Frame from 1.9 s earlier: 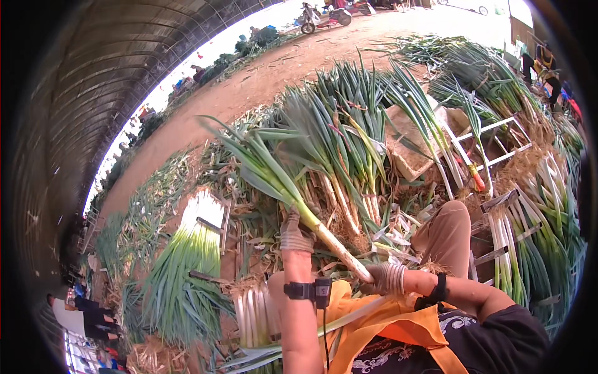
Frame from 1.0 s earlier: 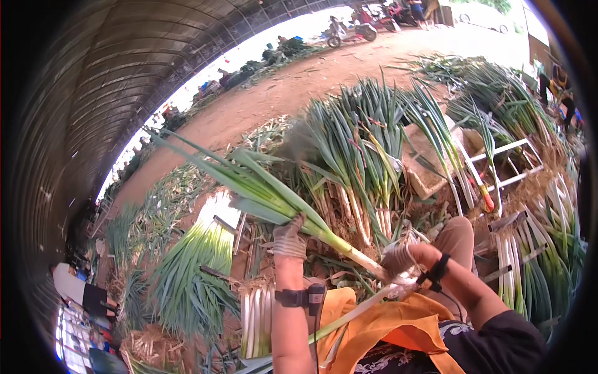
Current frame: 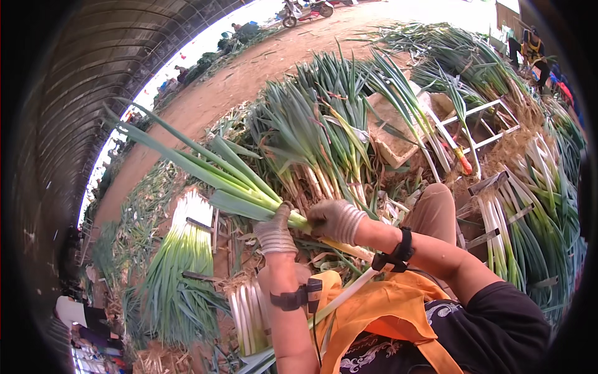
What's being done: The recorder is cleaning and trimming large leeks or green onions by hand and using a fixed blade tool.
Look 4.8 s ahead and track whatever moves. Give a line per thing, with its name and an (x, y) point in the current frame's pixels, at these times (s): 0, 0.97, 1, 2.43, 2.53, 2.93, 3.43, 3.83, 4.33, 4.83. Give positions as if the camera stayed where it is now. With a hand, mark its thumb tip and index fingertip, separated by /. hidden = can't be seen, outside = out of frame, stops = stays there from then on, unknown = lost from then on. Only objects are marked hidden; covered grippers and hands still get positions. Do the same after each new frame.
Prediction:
large leek: (292, 219) (201, 240) (205, 237) (245, 280) (261, 280) (247, 267) (229, 257) (271, 251) (283, 254) (286, 250)
left hand: (285, 205)/(278, 203) (174, 227)/(177, 227) (179, 225)/(182, 226) (247, 264)/(247, 264) (245, 268)/(245, 267) (236, 263)/(237, 260) (202, 251)/(204, 239) (246, 235)/(251, 233) (263, 244)/(255, 228) (271, 246)/(269, 233)
right hand: (315, 236)/(311, 225) (351, 226)/(346, 210) (335, 234)/(328, 214) (367, 233)/(362, 234) (395, 197)/(390, 199) (394, 191)/(378, 169) (336, 268)/(340, 267) (328, 259)/(315, 237) (325, 249)/(326, 252) (335, 263)/(326, 240)

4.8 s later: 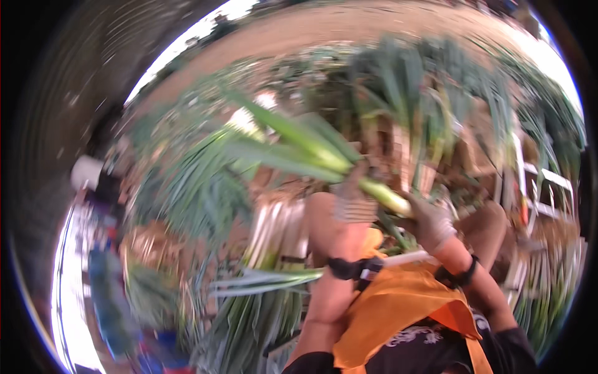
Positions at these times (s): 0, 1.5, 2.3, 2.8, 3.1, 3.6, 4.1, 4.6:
large leek: (364, 184) (389, 215) (429, 266) (375, 228) (373, 237) (376, 224) (355, 227) (357, 230)
left hand: (357, 172)/(358, 158) (362, 238)/(357, 222) (386, 306)/(391, 297) (330, 258)/(319, 241) (333, 266)/(324, 249) (339, 244)/(329, 226) (335, 231)/(332, 215) (348, 238)/(343, 219)
right hand: (400, 222)/(403, 195) (471, 166)/(472, 163) (488, 211)/(493, 208) (480, 208)/(476, 191) (449, 217)/(448, 211) (473, 236)/(471, 235) (368, 221)/(366, 208) (363, 215)/(358, 202)

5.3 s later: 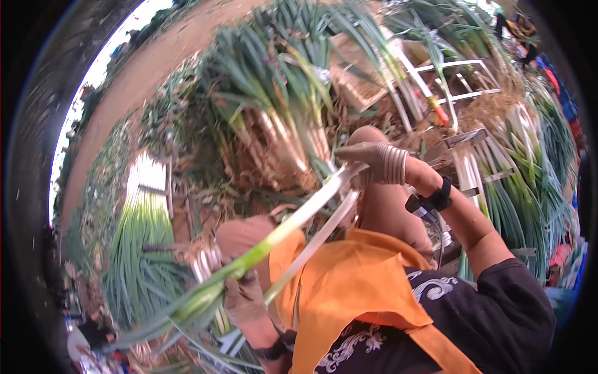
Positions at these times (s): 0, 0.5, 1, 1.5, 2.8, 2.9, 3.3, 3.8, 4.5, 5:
large leek: (257, 254) (242, 301) (261, 297) (279, 277) (288, 264) (292, 257) (313, 235) (307, 224) (299, 239) (152, 338)
peeled leek: (276, 288) (276, 288) (248, 323) (279, 292) (279, 288) (285, 281) (320, 243) (318, 229) (301, 247) (142, 359)
left hand: (232, 278)/(219, 266) (201, 336)/(195, 323) (213, 359)/(219, 357) (273, 308)/(253, 286) (283, 289)/(267, 270) (285, 285)/(270, 266) (257, 301)/(233, 272) (292, 252)/(286, 244) (292, 253)/(288, 246) (154, 361)/(139, 350)
right hand: (357, 181)/(339, 159) (330, 222)/(315, 213) (335, 229)/(320, 223) (334, 172)/(324, 164) (370, 168)/(357, 168) (378, 164)/(368, 162) (390, 170)/(385, 169) (422, 140)/(418, 134) (373, 164)/(373, 156) (197, 210)/(192, 207)

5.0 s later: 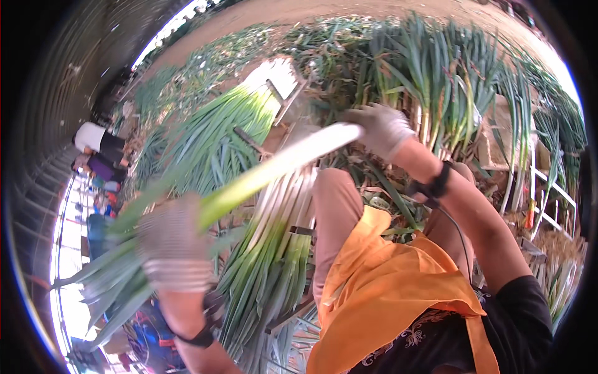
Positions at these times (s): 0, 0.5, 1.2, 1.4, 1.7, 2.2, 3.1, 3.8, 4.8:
large leek: (224, 199) (244, 240) (257, 232) (253, 236) (257, 233) (255, 234) (256, 241) (256, 239) (259, 223)
peeled leek: (228, 208) (221, 224) (231, 210) (230, 212) (238, 209) (245, 211) (240, 215) (248, 207) (248, 207)
left hand: (209, 221)/(205, 199) (236, 266)/(229, 259) (255, 252)/(253, 252) (251, 249)/(247, 248) (254, 252)/(249, 251) (253, 252)/(249, 251) (240, 257)/(242, 256) (214, 298)/(216, 301) (260, 235)/(254, 237)
right hand: (359, 133)/(354, 128) (278, 176)/(275, 174) (284, 177)/(282, 179) (279, 176)/(279, 176) (274, 179)/(275, 178) (276, 185)/(276, 184) (271, 199)/(269, 197) (274, 200)/(274, 198) (278, 179)/(278, 176)

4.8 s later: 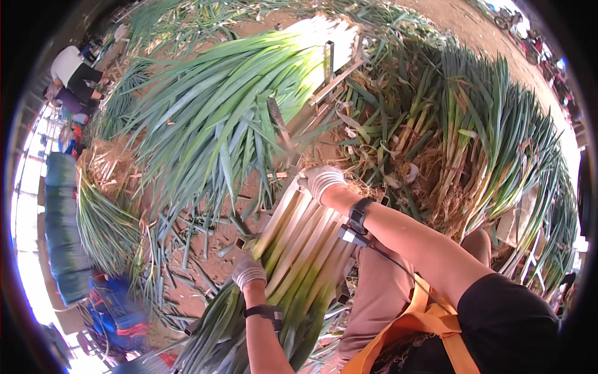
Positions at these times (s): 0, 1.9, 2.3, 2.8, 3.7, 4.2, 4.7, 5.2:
peeled leek: (275, 252) (275, 252) (276, 254) (276, 258) (275, 258) (273, 262) (269, 267) (291, 254)
left hand: (259, 260)/(249, 258) (260, 258)/(251, 254) (266, 263)/(260, 257) (278, 259)/(271, 256) (275, 270)/(265, 261) (269, 274)/(262, 268) (267, 279)/(259, 278) (254, 270)/(247, 270)
right hand: (303, 191)/(301, 184) (377, 152)/(370, 152) (313, 201)/(311, 199) (313, 201)/(310, 200) (310, 203)/(307, 202) (302, 203)/(300, 200) (297, 208)/(295, 205) (328, 195)/(325, 190)

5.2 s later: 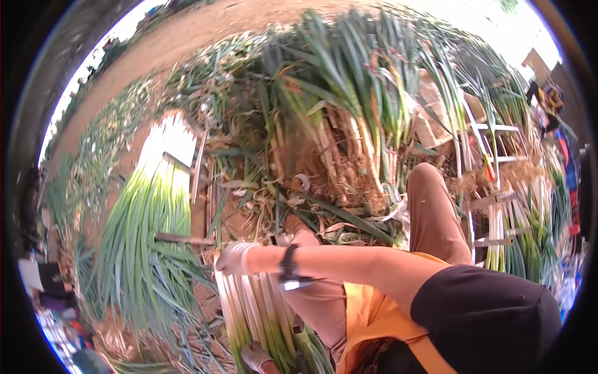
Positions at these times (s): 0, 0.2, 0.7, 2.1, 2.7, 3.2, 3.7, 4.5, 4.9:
large leek with dirty skin: hidden (356, 122) (354, 119) (420, 123) (390, 177) (399, 167) (406, 172) (396, 184) (435, 202)
left hand: (253, 345)/(249, 348) (233, 317)/(233, 318) (345, 212)/(346, 209) (410, 192)/(404, 187) (411, 152)/(392, 143) (430, 153)/(400, 137) (436, 150)/(414, 135) (401, 162)/(390, 160) (453, 195)/(439, 180)
right hand: (231, 272)/(228, 270) (341, 201)/(344, 200) (358, 196)/(361, 196) (440, 244)/(432, 237) (440, 213)/(430, 203) (428, 159)/(420, 167) (436, 195)/(428, 170) (420, 243)/(418, 243) (469, 251)/(464, 243)

